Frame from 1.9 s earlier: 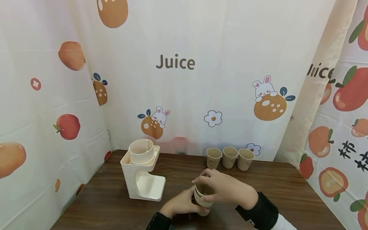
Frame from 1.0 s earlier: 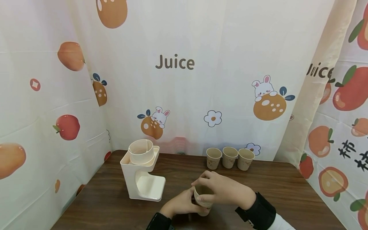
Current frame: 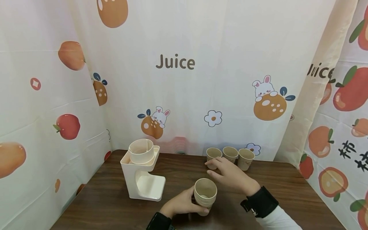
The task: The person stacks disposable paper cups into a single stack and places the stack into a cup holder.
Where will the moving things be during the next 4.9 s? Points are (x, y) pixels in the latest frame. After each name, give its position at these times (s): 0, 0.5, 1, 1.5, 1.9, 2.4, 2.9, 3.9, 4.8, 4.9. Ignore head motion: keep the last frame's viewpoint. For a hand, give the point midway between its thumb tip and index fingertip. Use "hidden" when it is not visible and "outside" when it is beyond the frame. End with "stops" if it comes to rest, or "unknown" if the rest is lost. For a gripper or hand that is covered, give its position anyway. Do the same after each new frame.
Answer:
brown paper cup: (213, 156) (213, 156) (213, 156) (212, 159) (211, 159) (211, 159) (211, 163) (213, 170) (216, 175) (216, 175)
right hand: (207, 170) (210, 163) (211, 156) (208, 153) (207, 152) (206, 154) (205, 158) (207, 166) (210, 171) (211, 171)

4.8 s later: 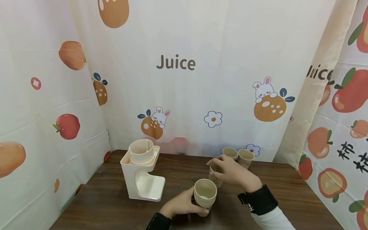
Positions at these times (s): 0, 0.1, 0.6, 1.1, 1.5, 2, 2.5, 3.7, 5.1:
brown paper cup: (216, 175) (216, 175) (219, 174) (216, 174) (209, 179) (205, 185) (204, 191) (204, 191) hidden
right hand: (210, 171) (211, 171) (212, 169) (210, 170) (203, 176) (198, 185) (197, 191) (199, 192) (227, 160)

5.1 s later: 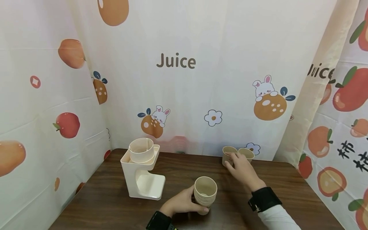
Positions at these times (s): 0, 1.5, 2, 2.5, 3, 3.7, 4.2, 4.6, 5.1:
brown paper cup: (228, 155) (227, 157) (225, 159) (225, 164) (225, 170) (224, 172) (222, 169) (221, 167) (218, 170)
right hand: (227, 159) (225, 151) (222, 153) (220, 158) (219, 165) (218, 168) (217, 165) (215, 163) (211, 166)

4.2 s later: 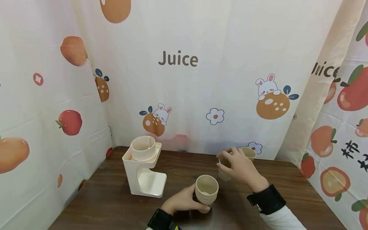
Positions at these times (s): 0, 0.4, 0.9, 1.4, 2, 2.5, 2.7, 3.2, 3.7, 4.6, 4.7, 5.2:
brown paper cup: (225, 167) (223, 165) (220, 168) (214, 174) (208, 179) (204, 186) (204, 187) (204, 188) hidden hidden hidden hidden
right hand: (219, 164) (217, 161) (213, 164) (205, 170) (199, 178) (196, 186) (196, 188) (196, 190) (206, 180) (232, 164) (234, 163) (242, 157)

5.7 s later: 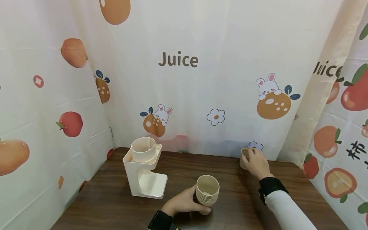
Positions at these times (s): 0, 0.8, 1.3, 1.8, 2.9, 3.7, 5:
brown paper cup: (245, 158) (245, 160) (246, 162) (244, 166) (237, 181) (235, 181) (222, 179)
right hand: (245, 154) (242, 152) (242, 155) (240, 159) (232, 176) (228, 176) (216, 170)

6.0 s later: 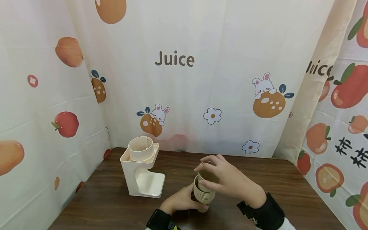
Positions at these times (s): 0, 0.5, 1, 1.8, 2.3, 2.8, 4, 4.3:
stack of paper cups: (204, 195) (203, 194) (204, 192) (205, 190) (205, 190) (204, 189) (189, 166) (180, 162)
left hand: (206, 195) (206, 195) (206, 195) (205, 195) (203, 195) (202, 193) (187, 171) (178, 167)
right hand: (198, 179) (195, 187) (196, 186) (208, 190) (205, 194) (206, 192) (194, 171) (185, 166)

